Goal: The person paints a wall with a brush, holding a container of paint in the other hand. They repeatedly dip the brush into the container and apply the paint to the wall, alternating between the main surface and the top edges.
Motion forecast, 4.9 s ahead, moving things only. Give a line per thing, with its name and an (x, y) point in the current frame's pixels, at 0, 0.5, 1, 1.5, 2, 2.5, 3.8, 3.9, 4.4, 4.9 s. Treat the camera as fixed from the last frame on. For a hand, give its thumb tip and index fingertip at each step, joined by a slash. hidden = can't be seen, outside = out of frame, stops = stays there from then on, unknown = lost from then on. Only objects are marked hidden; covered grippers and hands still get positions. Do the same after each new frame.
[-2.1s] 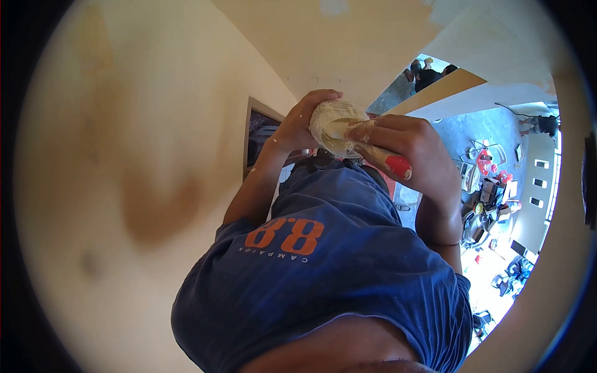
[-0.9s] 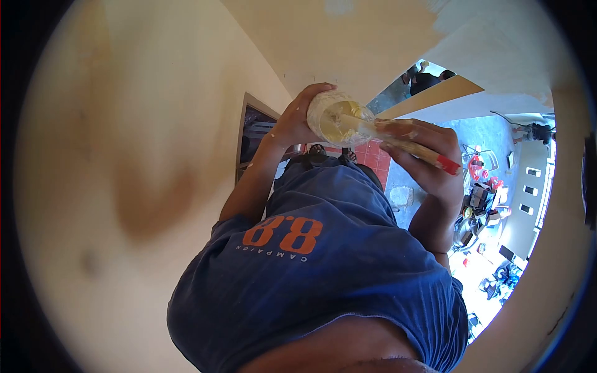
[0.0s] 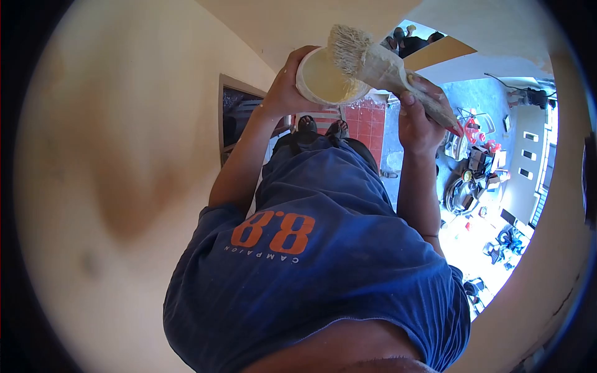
clear plastic paint container: (326, 77) (321, 75) (330, 84) (343, 102) (344, 105) (344, 106) (340, 102) (341, 101) (333, 95) (330, 92)
paintbrush with red-tipped handle: (390, 75) (383, 69) (387, 78) (398, 103) (403, 106) (403, 105) (397, 102) (401, 101) (392, 91) (390, 89)
left hand: (334, 106)/(318, 49) (329, 103)/(312, 49) (333, 114)/(318, 60) (345, 131)/(335, 78) (345, 134)/(338, 82) (346, 134)/(341, 82) (341, 129)/(336, 75) (341, 127)/(336, 73) (338, 124)/(329, 68) (334, 120)/(326, 66)
right hand: (403, 94)/(407, 81) (405, 92)/(409, 77) (412, 103)/(416, 85) (419, 123)/(424, 104) (422, 126)/(426, 109) (423, 127)/(429, 110) (415, 119)/(420, 109) (417, 118)/(421, 108) (409, 106)/(413, 96) (411, 105)/(413, 94)

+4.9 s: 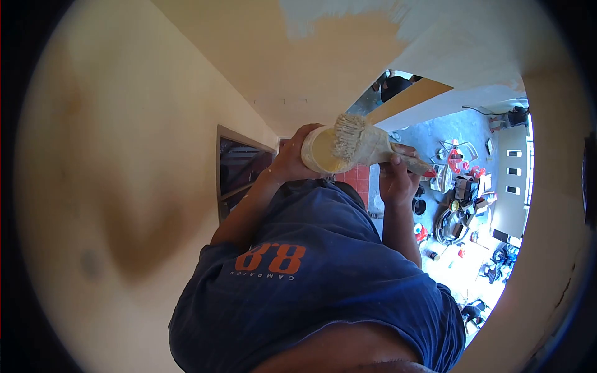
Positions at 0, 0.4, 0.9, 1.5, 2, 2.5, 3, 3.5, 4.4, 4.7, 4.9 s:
clear plastic paint container: (325, 150) (323, 153) (321, 157) (310, 155) (307, 150) (300, 149) (274, 126) hidden hidden hidden hidden
paintbrush with red-tipped handle: (377, 146) (376, 151) (372, 149) (363, 143) (364, 144) (359, 142) (372, 85) outside outside outside outside
right hand: (394, 159)/(396, 149) (392, 162)/(394, 152) (384, 167)/(390, 155) (377, 164)/(386, 158) (380, 156)/(391, 146) (365, 164)/(357, 151) (400, 109)/(398, 101) outside outside outside outside

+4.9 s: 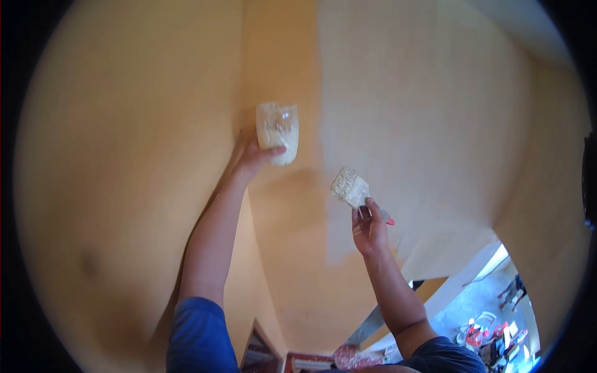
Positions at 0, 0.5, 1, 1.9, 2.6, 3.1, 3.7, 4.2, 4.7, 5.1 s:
paintbrush with red-tipped handle: (357, 194) outside outside (310, 12) outside (317, 5) outside (325, 101) (329, 2) (328, 83)
right hand: (371, 200)/(369, 198) outside outside (317, 13)/(313, 8) outside (319, 8)/(315, 3) outside (336, 108)/(326, 102) (324, 5)/outside (329, 90)/(327, 86)

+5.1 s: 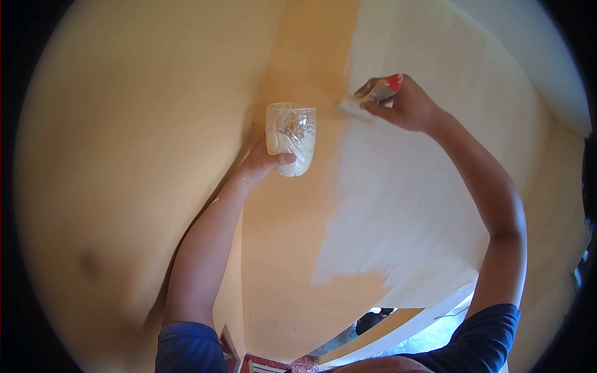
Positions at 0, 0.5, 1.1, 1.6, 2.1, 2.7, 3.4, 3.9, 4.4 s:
paintbrush with red-tipped handle: (368, 96) (365, 43) outside outside (356, 144) (359, 57) (382, 63) (343, 129) (336, 175)
right hand: (368, 104)/(365, 98) (373, 52)/(365, 39) outside (392, 3)/outside (369, 142)/(356, 133) (368, 68)/(358, 55) (368, 65)/(367, 53) (346, 132)/(342, 120) (345, 183)/(339, 176)

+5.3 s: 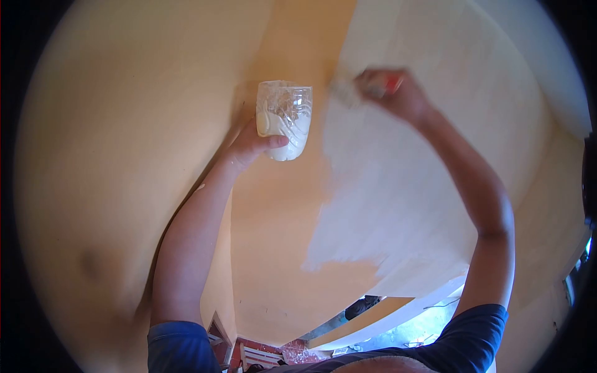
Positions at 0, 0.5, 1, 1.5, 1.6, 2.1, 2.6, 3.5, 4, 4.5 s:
clear plastic paint container: (284, 120) (283, 120) (284, 120) (284, 120) (284, 121) (270, 119) (272, 120) (270, 112) stops
paintbrush with red-tipped handle: (364, 88) (348, 153) outside (359, 59) (351, 85) (312, 201) (334, 146) (310, 220) (321, 151) (329, 132)
left hand: (288, 140)/(289, 107) (288, 142)/(287, 107) (287, 143)/(286, 111) (289, 140)/(288, 110) (289, 140)/(288, 110) (272, 130)/(274, 111) (264, 123)/(266, 107) (271, 125)/(272, 107) stops
right hand: (363, 93)/(363, 84) (355, 161)/(348, 153) outside outside outside (314, 206)/(307, 197) (344, 146)/(330, 128) (317, 219)/(304, 208) (329, 156)/(317, 142) (339, 135)/(329, 120)

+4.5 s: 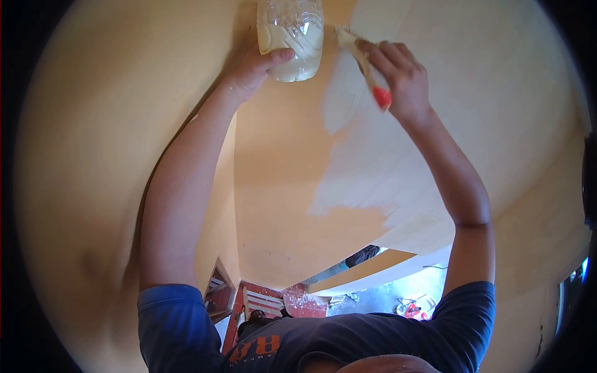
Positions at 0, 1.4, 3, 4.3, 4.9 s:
clear plastic paint container: (290, 37) (290, 42) (287, 48) (280, 77) (283, 74)
paintbrush with red-tipped handle: (362, 63) hidden hidden (338, 123) (311, 162)
left hand: (293, 51)/(294, 36) (290, 58)/(296, 37) (277, 49)/(279, 35) (283, 56)/(288, 31) (282, 56)/(286, 27)

